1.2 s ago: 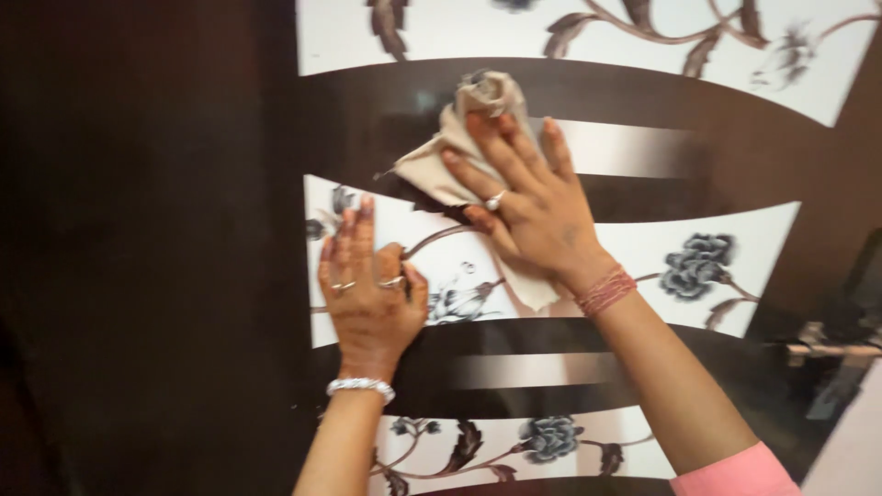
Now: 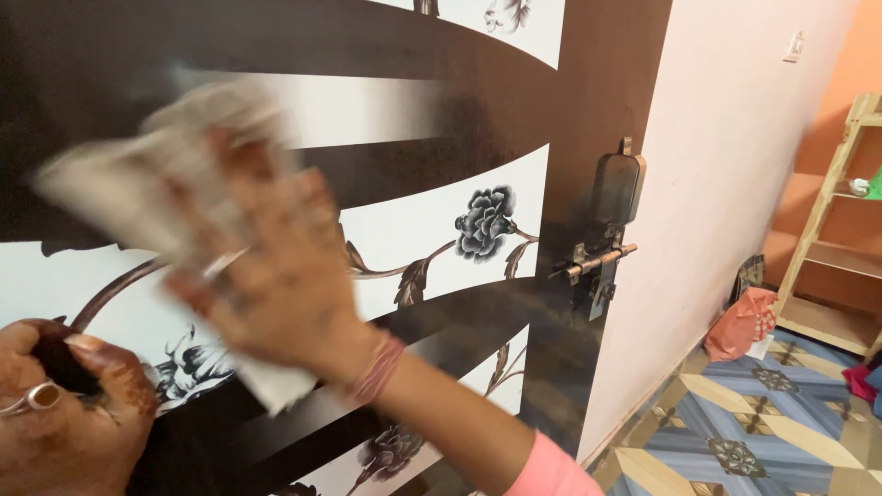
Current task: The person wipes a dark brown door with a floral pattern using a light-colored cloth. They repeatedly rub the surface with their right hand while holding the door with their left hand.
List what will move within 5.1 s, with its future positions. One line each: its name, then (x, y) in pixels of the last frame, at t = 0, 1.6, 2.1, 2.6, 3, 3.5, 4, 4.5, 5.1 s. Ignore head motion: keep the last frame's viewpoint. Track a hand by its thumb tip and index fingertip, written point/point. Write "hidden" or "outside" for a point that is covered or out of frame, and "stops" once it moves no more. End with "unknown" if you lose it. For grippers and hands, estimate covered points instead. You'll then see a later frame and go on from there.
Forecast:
light beige cloth: (186, 200) (542, 103) outside (372, 29) (589, 161) (58, 73) (10, 58) (512, 106) (557, 223)
right hand: (205, 279)/(217, 196) (515, 72)/(575, 58) outside (347, 74)/outside (575, 122)/(604, 128) (22, 166)/outside (34, 178)/outside (486, 104)/(517, 39) (546, 203)/(579, 200)

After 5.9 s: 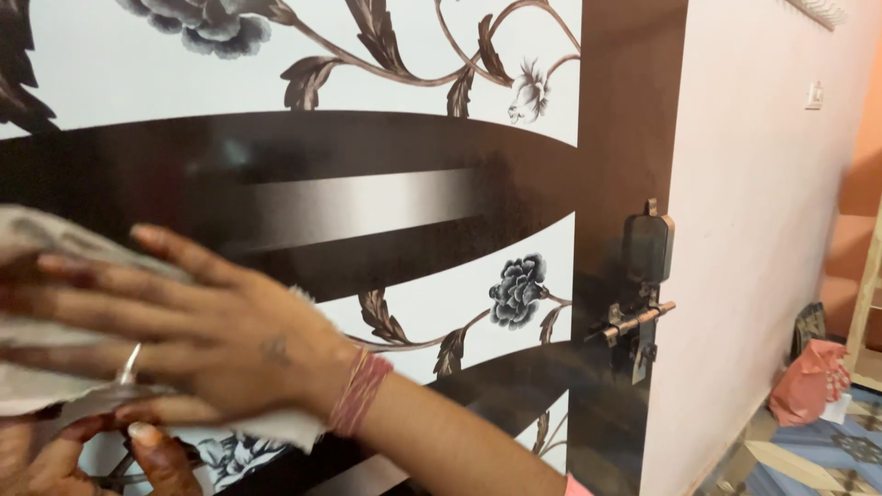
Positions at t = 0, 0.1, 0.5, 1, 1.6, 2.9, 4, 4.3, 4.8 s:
light beige cloth: (83, 320) (96, 245) (434, 113) (582, 222) (137, 359) (477, 283) (506, 277) (598, 299) (417, 375)
left hand: (141, 418)/(119, 413) (139, 416)/(121, 413) (128, 411)/(116, 413) (139, 416)/(119, 413) (123, 424)/(112, 420) (160, 431)/(91, 423) (188, 448)/(115, 404) (184, 445)/(123, 398) (176, 447)/(121, 408)
right hand: (112, 417)/(43, 334) (136, 352)/(81, 253) (399, 134)/(417, 49) (553, 223)/(584, 190) (189, 441)/(127, 392) (441, 283)/(482, 235) (484, 305)/(486, 254) (576, 301)/(605, 264) (370, 410)/(417, 337)

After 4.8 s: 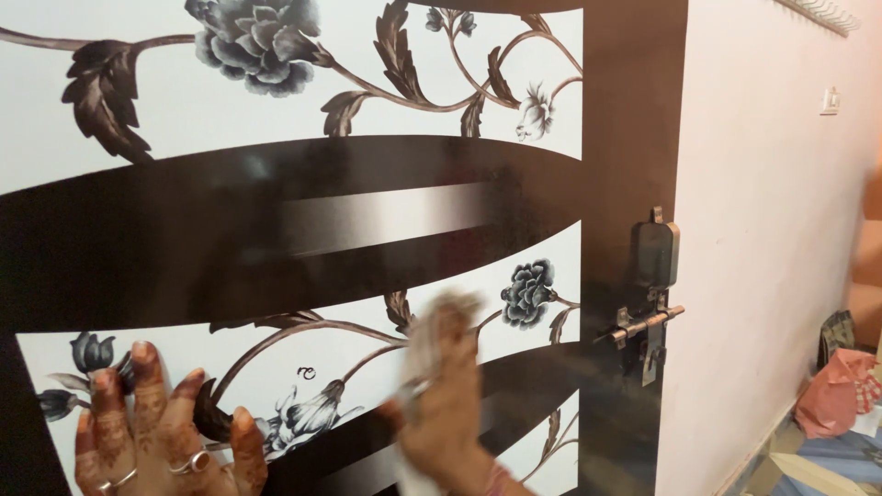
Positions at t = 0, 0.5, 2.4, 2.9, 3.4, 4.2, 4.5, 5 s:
light beige cloth: (430, 365) (368, 286) (537, 164) (574, 272) (560, 334) (210, 352) (216, 222) (528, 185)
right hand: (390, 394)/(430, 332) (364, 333)/(335, 288) (525, 151)/(556, 112) (572, 247)/(605, 229) (553, 311)/(578, 295) (169, 361)/(89, 332) (221, 278)/(197, 189) (505, 186)/(537, 139)

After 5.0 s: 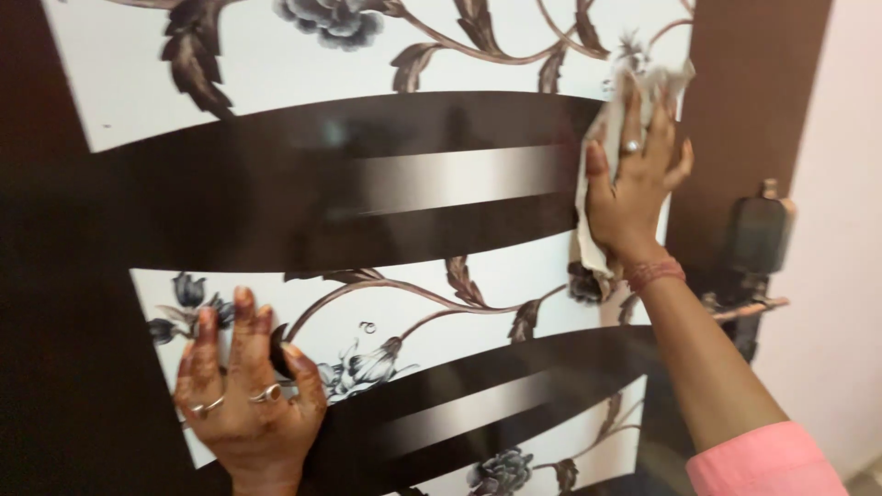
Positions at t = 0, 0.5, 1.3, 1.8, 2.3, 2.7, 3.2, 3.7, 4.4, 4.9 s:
light beige cloth: (617, 149) (567, 187) (232, 256) (523, 185) (589, 182) (252, 211) (314, 259) (619, 211) (205, 244) (361, 188)
left hand: (284, 343)/(265, 311) (287, 348)/(259, 313) (286, 342)/(269, 319) (290, 341)/(288, 334) (299, 334)/(295, 329) (298, 341)/(289, 330) (298, 342)/(289, 333) stops
right hand: (590, 149)/(634, 95) (538, 181)/(588, 125) (250, 304)/(206, 248) (518, 210)/(507, 153) (553, 195)/(594, 136) (242, 265)/(229, 172) (331, 303)/(290, 241) (584, 211)/(620, 166) (209, 290)/(187, 218) (357, 241)/(341, 164)

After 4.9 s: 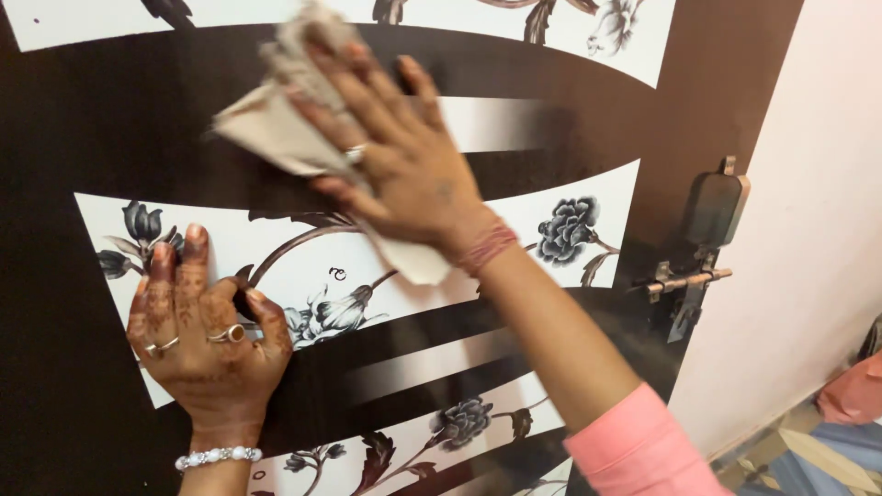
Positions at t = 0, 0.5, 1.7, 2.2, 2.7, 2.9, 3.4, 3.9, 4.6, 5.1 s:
light beige cloth: (317, 124) (566, 131) (590, 116) (553, 105) (98, 219) (226, 201) (289, 253) (316, 272) (352, 298) (395, 75)
left hand: (243, 288)/(234, 289) (242, 286)/(233, 285) (236, 296)/(223, 292) (243, 289)/(221, 275) (262, 321)/(179, 279) (252, 289)/(171, 236) (307, 276)/(270, 248) unknown
right hand: (311, 184)/(294, 95) (532, 95)/(567, 76) (564, 113)/(595, 62) (530, 80)/(574, 71) (115, 283)/(35, 187) (308, 203)/(286, 121) (517, 217)/(518, 167) stops

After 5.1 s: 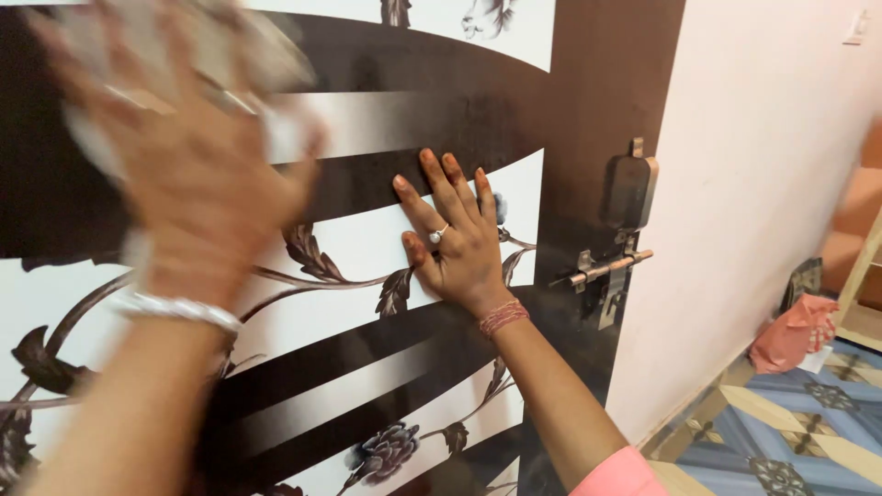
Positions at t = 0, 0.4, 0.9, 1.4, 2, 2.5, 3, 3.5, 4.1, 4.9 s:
light beige cloth: (186, 83) (311, 305) (256, 244) (185, 165) (109, 191) (87, 219) (144, 344) outside (14, 366) (155, 122)
left hand: (314, 129)/(226, 22) (361, 363)/(386, 288) (197, 232)/(146, 112) (246, 209)/(200, 111) (230, 321)/(218, 227) (149, 260)/(87, 168) (169, 423)/(207, 346) (78, 175)/(27, 94) (125, 365)/(55, 313) (84, 59)/(95, 54)
right hand: (406, 228)/(399, 179) (403, 225)/(395, 173) (406, 223)/(397, 174) (404, 225)/(396, 175) (404, 224)/(397, 175) (407, 223)/(401, 175) (411, 230)/(402, 181) (422, 222)/(407, 183) (430, 221)/(411, 180) (432, 226)/(410, 180)

